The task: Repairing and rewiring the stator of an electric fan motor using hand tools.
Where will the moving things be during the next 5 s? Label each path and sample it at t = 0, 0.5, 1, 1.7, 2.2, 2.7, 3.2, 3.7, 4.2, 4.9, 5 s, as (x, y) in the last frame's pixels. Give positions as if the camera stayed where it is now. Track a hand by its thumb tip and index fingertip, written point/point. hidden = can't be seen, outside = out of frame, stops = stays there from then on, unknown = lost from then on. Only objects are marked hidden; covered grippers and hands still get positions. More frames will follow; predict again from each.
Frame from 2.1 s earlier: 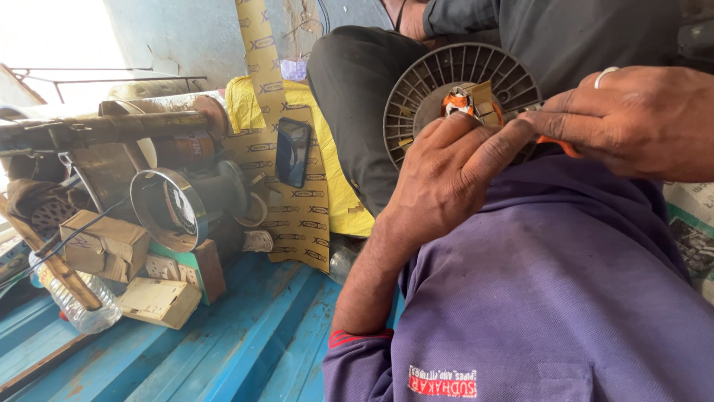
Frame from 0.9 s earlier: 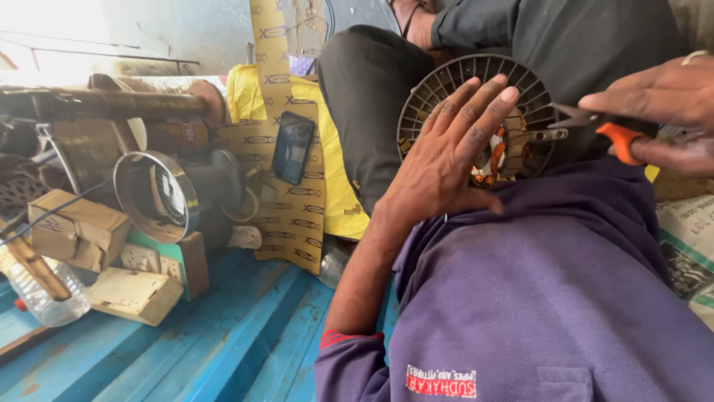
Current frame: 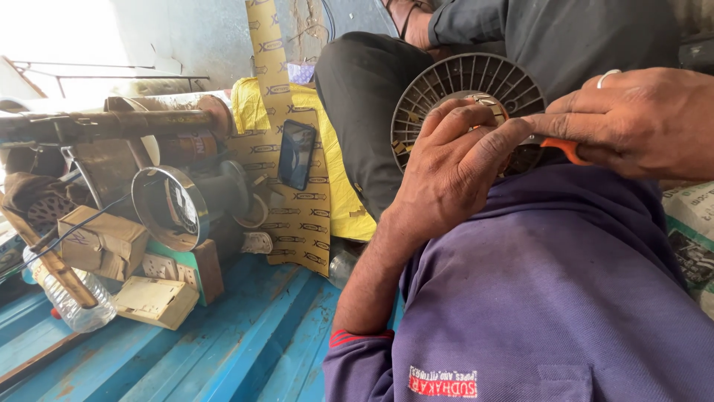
fan motor stator with copper windings: (486, 118) (489, 121) (480, 142) (480, 142) (446, 143) (451, 142) stops
orange-handled scissors: (556, 144) (558, 139) (539, 60) (493, 74) stops
yellow-handled screwdriver: (441, 168) (441, 168) (441, 168) (349, 198) (373, 180) (381, 171) (386, 166) (378, 152) (382, 148) (383, 144) (382, 153)
left hand: (513, 152)/(530, 117) (516, 149)/(517, 126) (426, 188)/(422, 173) (386, 205)/(378, 193) (403, 174)/(394, 164) (411, 166)/(406, 162) (421, 156)/(417, 152) (415, 149)/(413, 151) (423, 146)/(416, 142) (420, 149)/(414, 146) (421, 153)/(416, 144)
right hand: (568, 159)/(524, 123) (583, 147)/(533, 121) (552, 75)/(532, 39) (525, 141)/(498, 97) (456, 167)/(427, 102) (468, 157)/(434, 105) stops

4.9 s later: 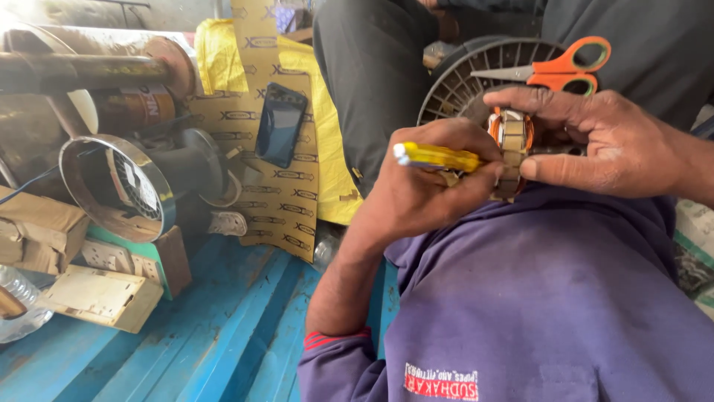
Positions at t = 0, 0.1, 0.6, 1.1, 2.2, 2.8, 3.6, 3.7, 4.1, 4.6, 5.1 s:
fan motor stator with copper windings: (511, 152) (510, 153) (513, 156) (520, 147) (518, 148) (523, 145) (521, 138) (522, 135) (522, 131) (520, 137) (516, 135)
yellow-handled screwdriver: (442, 159) (436, 168) (415, 153) (411, 187) (427, 177) (437, 182) (460, 250) (465, 254) (507, 251) (464, 265) (515, 248)
left hand: (496, 173)/(489, 168) (493, 176)/(488, 164) (465, 157)/(459, 156) (470, 192)/(461, 177) (477, 177)/(470, 177) (497, 181)/(490, 176) (520, 202)/(512, 205) (524, 199)/(515, 206) (539, 215)/(545, 195) (518, 212)/(518, 207) (521, 225)/(542, 191)
right hand: (530, 171)/(493, 105) (530, 172)/(496, 105) (538, 171)/(500, 106) (557, 160)/(516, 101) (550, 169)/(502, 95) (549, 169)/(509, 95) (546, 168)/(517, 91) (547, 169)/(516, 91) (551, 159)/(518, 82) (551, 164)/(521, 85) (543, 171)/(520, 80)

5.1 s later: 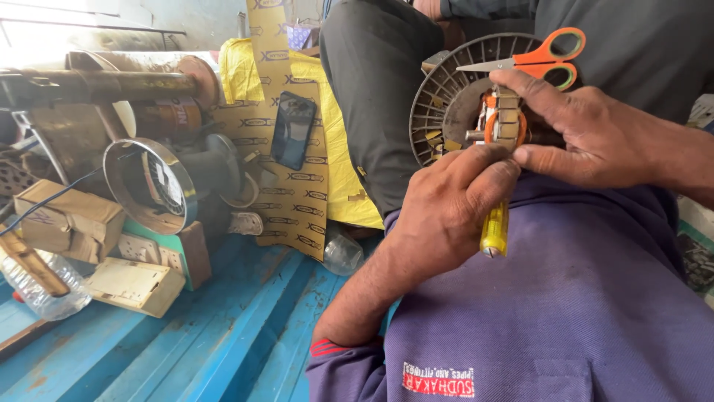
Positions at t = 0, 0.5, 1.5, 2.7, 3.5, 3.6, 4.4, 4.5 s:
fan motor stator with copper windings: (502, 123) (497, 131) (496, 137) hidden (468, 115) (462, 118) outside outside
yellow-handled screwdriver: (495, 221) (428, 197) (419, 142) (512, 180) (420, 107) (413, 114) (465, 155) (465, 155)
left hand: (503, 201)/(516, 166) (483, 177)/(475, 167) (473, 147)/(469, 148) (490, 192)/(504, 180) (456, 124)/(461, 123) (442, 129)/(452, 122) (457, 166)/(443, 144) (489, 196)/(449, 142)
right hand: (528, 155)/(502, 71) (523, 155)/(498, 79) (521, 155)/(499, 78) (513, 120)/(501, 66) (475, 138)/(455, 78) (483, 136)/(457, 71) outside unknown

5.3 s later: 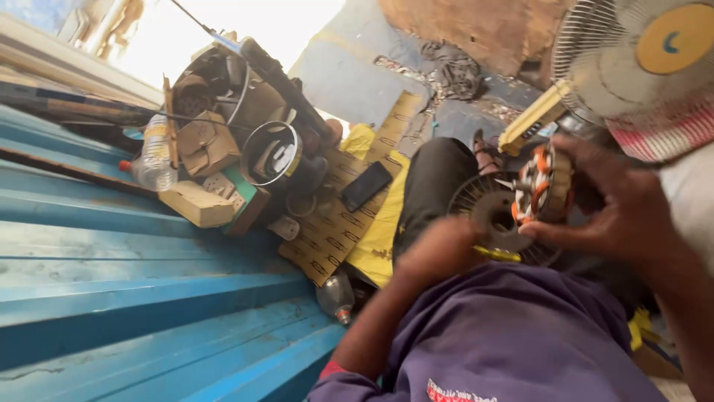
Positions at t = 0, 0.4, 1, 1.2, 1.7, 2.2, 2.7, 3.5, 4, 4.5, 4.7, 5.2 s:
fan motor stator with copper windings: (542, 188) (506, 208) (516, 209) (528, 217) (526, 219) (529, 231) (529, 219) (527, 227) (531, 226) (533, 227) (532, 222) (530, 221)
yellow-handled screwdriver: (498, 255) (498, 255) (434, 194) (449, 205) (458, 209) (469, 208) (468, 204) (468, 216) (468, 219) (477, 218) (474, 213) (473, 245)
left hand: (486, 263)/(486, 245) (490, 260)/(487, 258) (457, 214)/(457, 199) (467, 213)/(467, 199) (483, 214)/(473, 206) (500, 212)/(500, 209) (493, 211)/(493, 207) (494, 228)/(491, 222) (500, 229)/(496, 220) (513, 234)/(511, 221) (508, 233)/(508, 222) (506, 242)/(507, 232)
right hand: (531, 229)/(559, 138) (497, 239)/(514, 176) (524, 234)/(515, 177) (541, 231)/(532, 186) (542, 232)/(530, 189) (548, 231)/(537, 203) (546, 232)/(531, 196) (541, 248)/(529, 203) (545, 247)/(532, 203) (547, 250)/(535, 202) (542, 248)/(535, 201) (542, 244)/(533, 197)

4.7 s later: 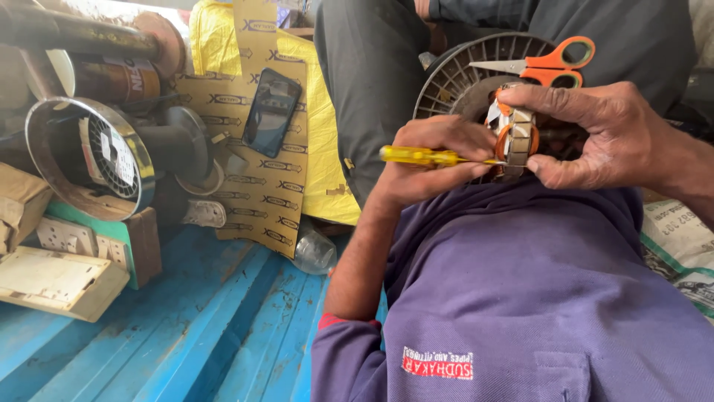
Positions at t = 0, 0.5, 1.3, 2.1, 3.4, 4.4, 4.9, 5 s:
fan motor stator with copper windings: (512, 136) (509, 134) (513, 137) (512, 139) (505, 138) (501, 129) (513, 136) (529, 136)
yellow-handled screwdriver: (430, 157) (448, 227) (454, 237) (405, 178) (404, 168) (412, 163) (366, 161) (357, 164)
left hand: (485, 171)/(482, 157) (490, 196)/(492, 193) (496, 205)/(513, 191) (460, 180)/(452, 168) (457, 168)/(449, 165) (462, 161)/(456, 151) (411, 151)/(400, 141) (402, 151)/(391, 143)
right hand: (535, 172)/(510, 101) (532, 162)/(506, 92) (539, 162)/(511, 95) (546, 136)/(516, 84) (526, 177)/(499, 88) (523, 160)/(492, 75) (555, 154)/(494, 88) (606, 134)/(494, 91)

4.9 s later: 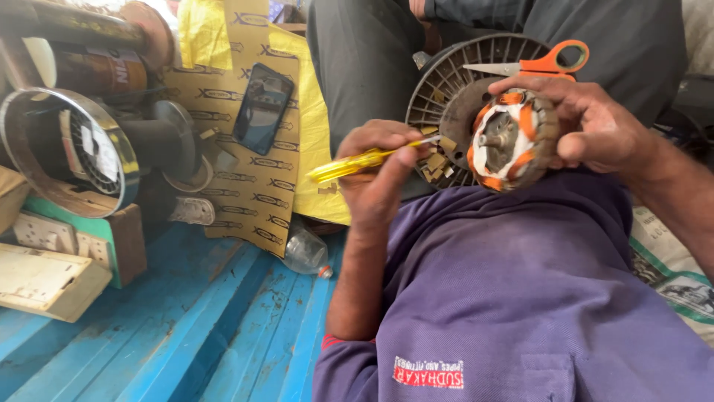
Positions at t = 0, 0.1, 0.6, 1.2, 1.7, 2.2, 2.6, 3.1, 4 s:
fan motor stator with copper windings: (511, 140) (527, 140) (536, 121) (515, 147) (475, 171) (475, 197) (480, 171) (487, 171) (468, 172)
yellow-handled screwdriver: (364, 162) (355, 164) (376, 177) (436, 180) (410, 173) (420, 190) (430, 175) (437, 180) (428, 188)
left hand: (410, 152)/(398, 142) (401, 152)/(390, 144) (430, 166)/(419, 159) (492, 180)/(467, 114) (422, 140)/(460, 112) (429, 203)/(460, 133) (458, 173)/(456, 120) (491, 209)/(465, 124) (490, 226)/(467, 134)
right hand: (553, 159)/(493, 91) (605, 139)/(493, 94) (642, 86)/(513, 84) (563, 208)/(513, 77) (475, 235)/(482, 125) (479, 256)/(478, 143) (467, 231)/(492, 143) (510, 223)/(478, 114) (508, 186)/(491, 112)

